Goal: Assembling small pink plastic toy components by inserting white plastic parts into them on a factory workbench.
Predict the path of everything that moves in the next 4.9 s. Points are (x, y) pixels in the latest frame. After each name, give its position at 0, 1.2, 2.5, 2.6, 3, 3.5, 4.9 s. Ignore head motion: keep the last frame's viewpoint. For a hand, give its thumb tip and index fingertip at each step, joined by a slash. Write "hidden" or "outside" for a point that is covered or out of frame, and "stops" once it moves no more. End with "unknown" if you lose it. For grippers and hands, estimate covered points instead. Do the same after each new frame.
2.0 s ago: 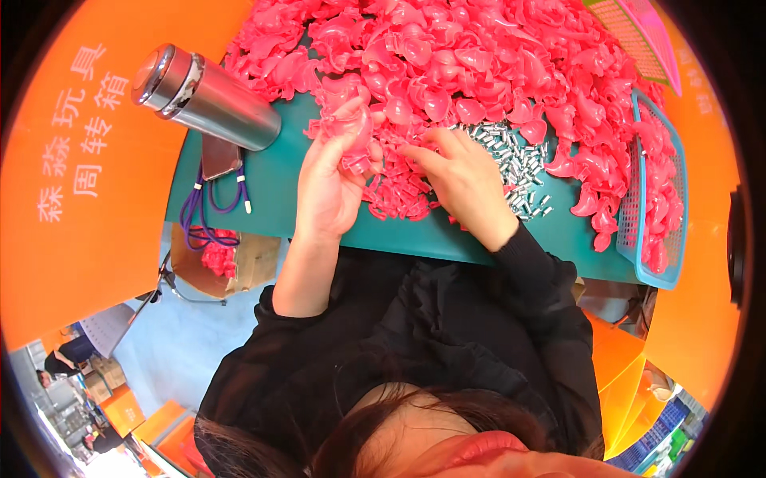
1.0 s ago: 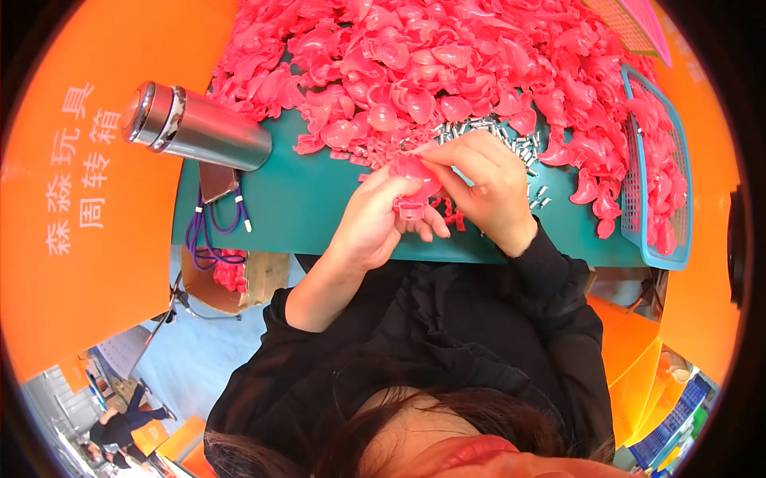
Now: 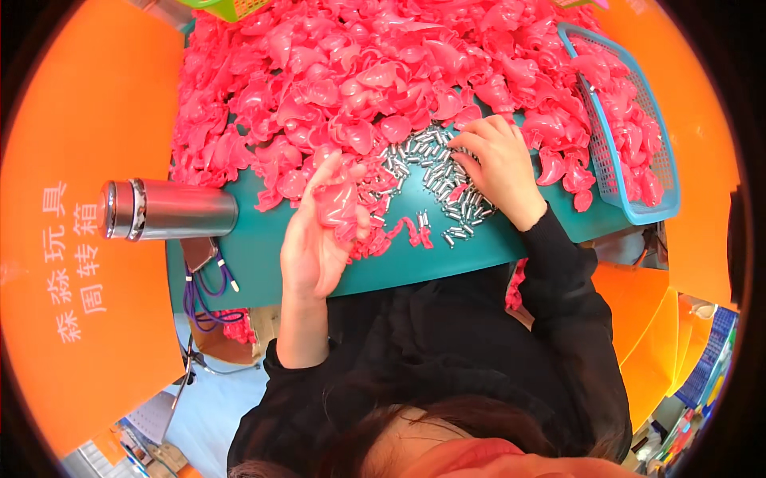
pink plastic toy shell half: (337, 206) (377, 142) (388, 153) (388, 156) (391, 165) (391, 165) (370, 130)
small metal cylinder: hidden hidden hidden hidden hidden (408, 142) (362, 96)
left hand: (309, 195)/(333, 156) (342, 124)/(386, 112) (377, 163)/(393, 122) (375, 163)/(392, 124) (385, 148)/(393, 140) (393, 150)/(398, 141) (332, 119)/(368, 99)
right hand: (462, 158)/(460, 147) (445, 134)/(453, 129) (412, 134)/(401, 123) (412, 136)/(399, 128) (410, 146)/(402, 138) (414, 143)/(408, 131) (403, 130)/(386, 98)

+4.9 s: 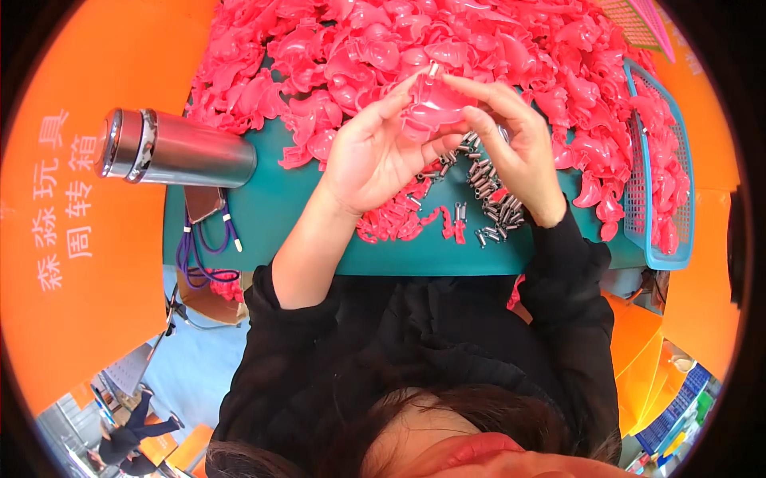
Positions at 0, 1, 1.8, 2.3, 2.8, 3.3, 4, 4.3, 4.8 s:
pink plastic toy shell half: (433, 108) (444, 117) (452, 136) (452, 132) (450, 134) (443, 130) (440, 111) (409, 99) (436, 133)
small metal cylinder: (433, 71) (429, 78) (437, 99) (434, 95) (432, 97) (434, 94) (415, 97) (382, 81) (421, 102)
pink plastic toy shell half: hidden hidden (523, 118) (523, 118) (523, 118) (523, 118) (523, 118) (524, 124) (467, 127)
left hand: (395, 86)/(437, 75) (418, 127)/(406, 77) (446, 171)/(442, 91) (451, 176)/(436, 86) (449, 174)/(431, 87) (448, 166)/(432, 89) (417, 118)/(440, 112) (379, 95)/(407, 89) (417, 115)/(439, 111)
right hand: (467, 118)/(457, 80) (466, 121)/(460, 111) (479, 136)/(461, 144) (477, 135)/(458, 143) (474, 145)/(461, 155) (468, 139)/(458, 154) (438, 153)/(441, 136) (542, 134)/(541, 121) (486, 106)/(467, 112)

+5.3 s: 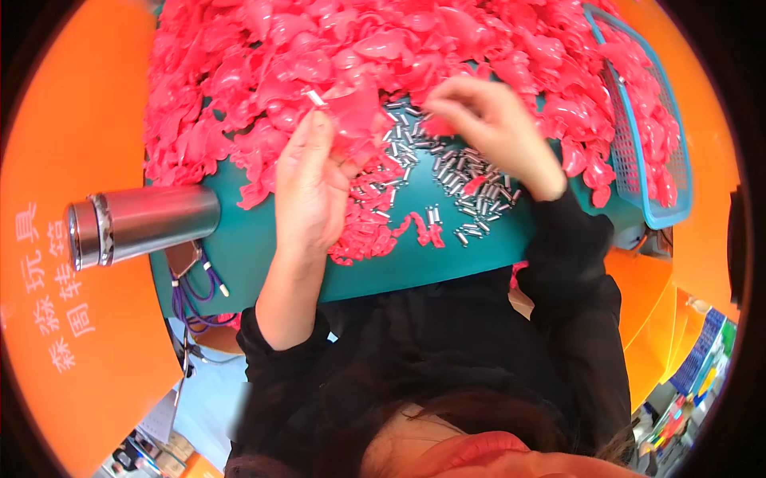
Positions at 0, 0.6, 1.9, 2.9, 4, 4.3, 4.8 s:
pink plastic toy shell half: (353, 116) (354, 118) (364, 140) (366, 143) (371, 131) stops
small metal cylinder: (315, 98) (312, 101) (356, 120) (365, 121) (362, 99) stops
pink plastic toy shell half: (438, 124) (421, 127) hidden hidden hidden hidden hidden
pink plastic toy shell half: hidden (527, 121) (409, 120) (415, 119) (405, 116) stops
left hand: (320, 116)/(347, 102) (310, 121)/(334, 103) (387, 161)/(347, 97) (391, 166)/(353, 105) (386, 150)/(359, 103) stops
right hand: (438, 109)/(432, 106) (549, 134)/(543, 121) (415, 153)/(411, 109) (425, 146)/(429, 110) (412, 143)/(408, 111) stops

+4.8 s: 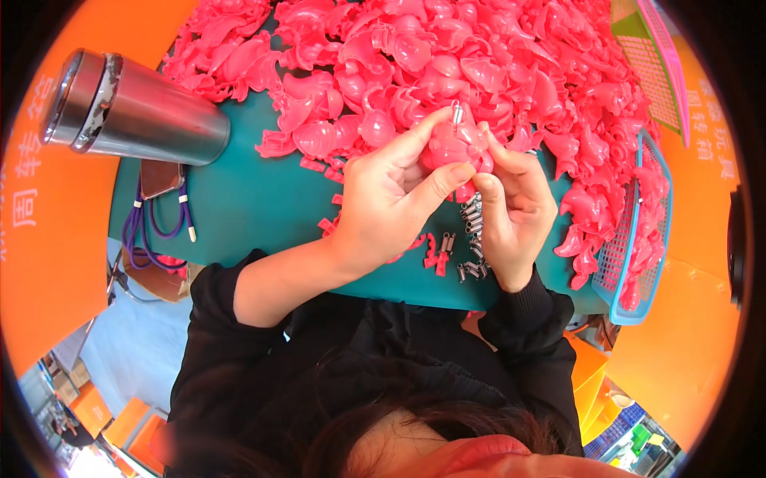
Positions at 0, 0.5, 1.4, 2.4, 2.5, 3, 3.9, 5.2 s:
pink plastic toy shell half: (450, 146) (455, 167) (456, 165) (450, 158) (450, 157) (449, 156) (455, 173) (453, 176)
small metal cylinder: (458, 114) (462, 130) (466, 129) (464, 125) (463, 124) (464, 126) (464, 157) (458, 171)
pink plastic toy shell half: (478, 149) (503, 157) (500, 156) (483, 155) (483, 155) (481, 155) (487, 168) (484, 170)
left hand: (463, 170)/(442, 108) (472, 199)/(444, 106) (470, 195)/(446, 110) (461, 178)/(444, 112) (461, 179)/(446, 115) (462, 176)/(446, 112) (469, 209)/(458, 116) (465, 225)/(459, 125)
right hand: (478, 174)/(487, 145) (518, 193)/(520, 158) (510, 186)/(517, 151) (480, 183)/(491, 156) (480, 183)/(491, 156) (478, 187)/(492, 159) (478, 199)/(501, 167) (475, 200)/(489, 171)

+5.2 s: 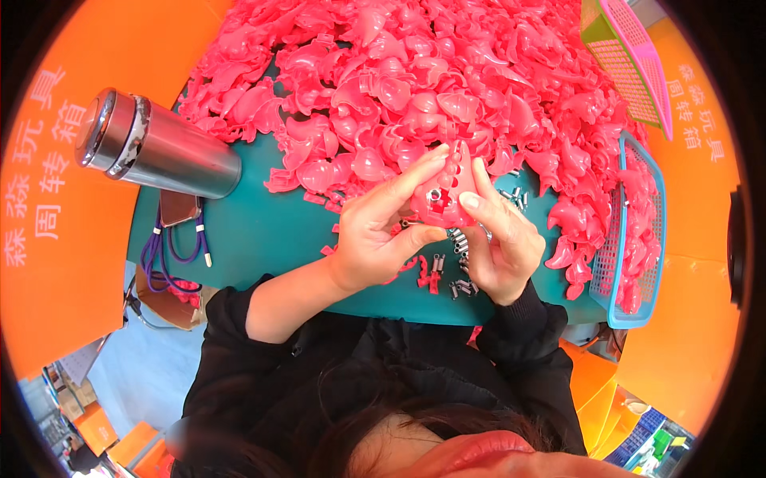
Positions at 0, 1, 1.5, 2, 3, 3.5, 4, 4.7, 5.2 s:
pink plastic toy shell half: (431, 200) (427, 184) (433, 187) (437, 197) (428, 176) (439, 173) (442, 197) (427, 213) (431, 218)
small metal cylinder: (434, 195) (431, 157) (441, 162) (453, 182) (434, 145) (434, 140) (412, 187) hidden hidden
pink plastic toy shell half: (460, 191) (451, 180) (460, 183) (468, 192) (452, 176) (458, 174) (457, 188) (446, 204) (449, 208)
left hand: (445, 241)/(433, 154) (438, 202)/(424, 147) (445, 211)/(432, 152) (448, 224)/(424, 150) (438, 192)/(423, 144) (431, 180)/(427, 148) (440, 229)/(456, 166) (448, 245)/(449, 185) (447, 240)/(448, 180)
right hand: (456, 220)/(460, 191) (454, 201)/(462, 159) (454, 206)/(462, 165) (454, 217)/(469, 174) (449, 200)/(456, 160) (426, 206)/(461, 146) (457, 222)/(482, 171) (445, 223)/(464, 193) (446, 224)/(462, 202)

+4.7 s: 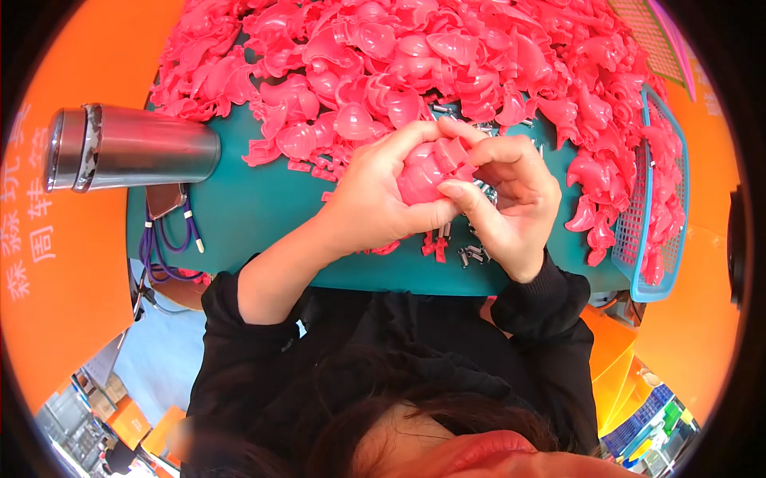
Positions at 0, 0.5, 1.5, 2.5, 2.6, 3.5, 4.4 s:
pink plastic toy shell half: (425, 173) (430, 178) (432, 177) (431, 176) (434, 180) (429, 178) (440, 127)
pink plastic toy shell half: (446, 161) (451, 165) (452, 167) (451, 181) (455, 186) (451, 183) (458, 132)
left hand: (453, 209)/(449, 138) (451, 202)/(447, 133) (463, 197)/(447, 133) (455, 218)/(455, 95) (450, 218)/(451, 109) (386, 119)/(463, 188) (411, 121)/(412, 92)
right hand: (445, 184)/(466, 148) (448, 185)/(465, 159) (443, 197)/(474, 137) (437, 203)/(440, 150) (437, 210)/(436, 152) (424, 215)/(423, 140) (472, 128)/(471, 75)

